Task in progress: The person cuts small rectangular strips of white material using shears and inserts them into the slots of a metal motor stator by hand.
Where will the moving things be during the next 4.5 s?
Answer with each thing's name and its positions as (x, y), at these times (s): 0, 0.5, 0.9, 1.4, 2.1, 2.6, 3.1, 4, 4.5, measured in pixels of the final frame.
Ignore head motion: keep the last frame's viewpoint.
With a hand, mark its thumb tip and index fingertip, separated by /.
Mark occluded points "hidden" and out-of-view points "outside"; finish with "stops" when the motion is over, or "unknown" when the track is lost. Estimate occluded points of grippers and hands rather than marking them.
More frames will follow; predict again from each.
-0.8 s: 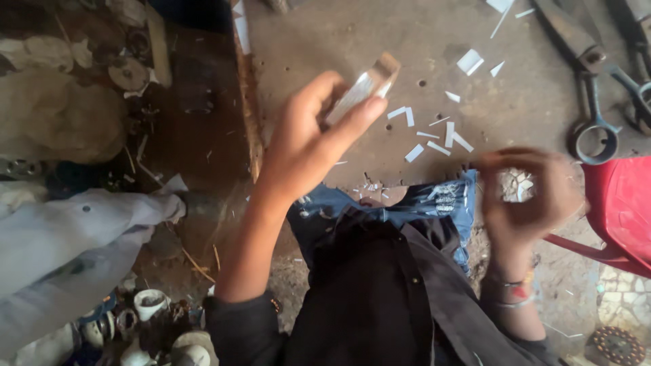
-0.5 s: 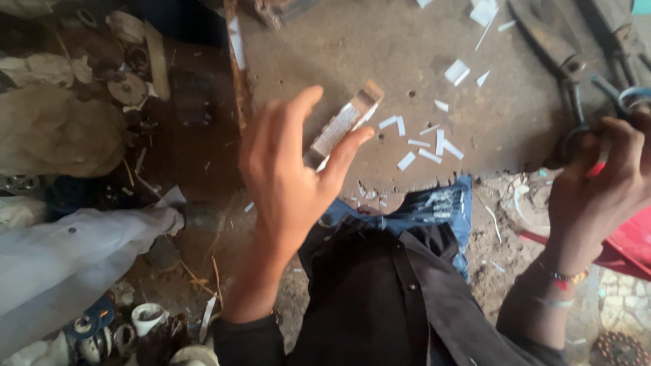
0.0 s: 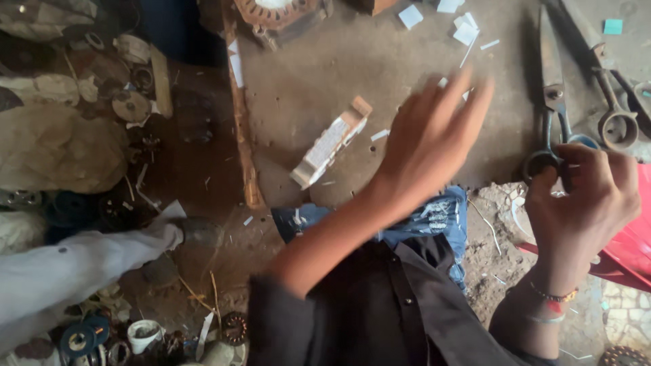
large shears with blue handles: (554, 98) (530, 176) (483, 199) (444, 207) (458, 217) (468, 228) (453, 216) (454, 224) (541, 80)
small white insulation strip: (467, 21) (474, 56) (479, 79) (432, 108) (461, 135) (465, 137) (441, 126) (451, 140) (420, 155)
left hand: (473, 106)/(487, 73) (466, 32)/(473, 7) (477, 74)/(488, 57) (418, 110)/(432, 97) (452, 142)/(457, 131) (454, 124)/(449, 113) (427, 129)/(443, 120) (444, 151)/(450, 138) (409, 161)/(414, 158)
right hand: (561, 182)/(558, 168) (491, 223)/(503, 204) (492, 261)/(445, 230) (460, 260)/(424, 246) (459, 260)/(436, 245) (454, 263)/(442, 245) (461, 265)/(434, 248) (439, 268)/(437, 259) (547, 160)/(556, 132)

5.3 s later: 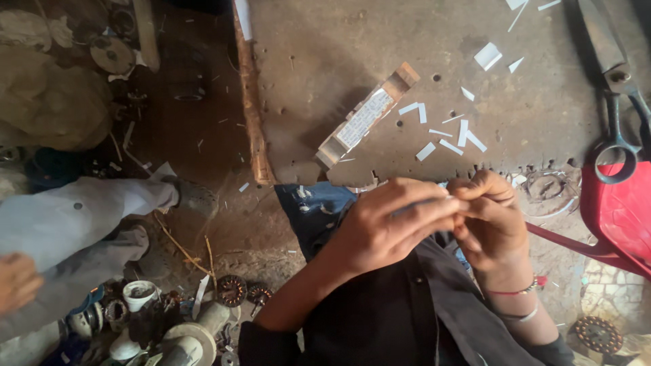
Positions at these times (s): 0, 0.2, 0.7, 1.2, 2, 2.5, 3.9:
metal motor stator with white label: (366, 116) (366, 116) (366, 116) (366, 110) (363, 112) (366, 114) (351, 113)
large shears with blue handles: (617, 77) (617, 77) (617, 77) (617, 77) (617, 77) (617, 77) (563, 187)
left hand: (442, 233)/(447, 211) (424, 207)/(418, 197) (290, 160)/(288, 97) (313, 154)/(317, 62) (302, 159)/(317, 77) (309, 164)/(317, 84) (547, 90)/(554, 82)
right hand: (463, 197)/(468, 195) (440, 212)/(435, 202) (381, 129)/(379, 127) (389, 126)/(400, 128) (394, 118)/(406, 129) (375, 132)/(384, 127) (522, 224)/(513, 222)

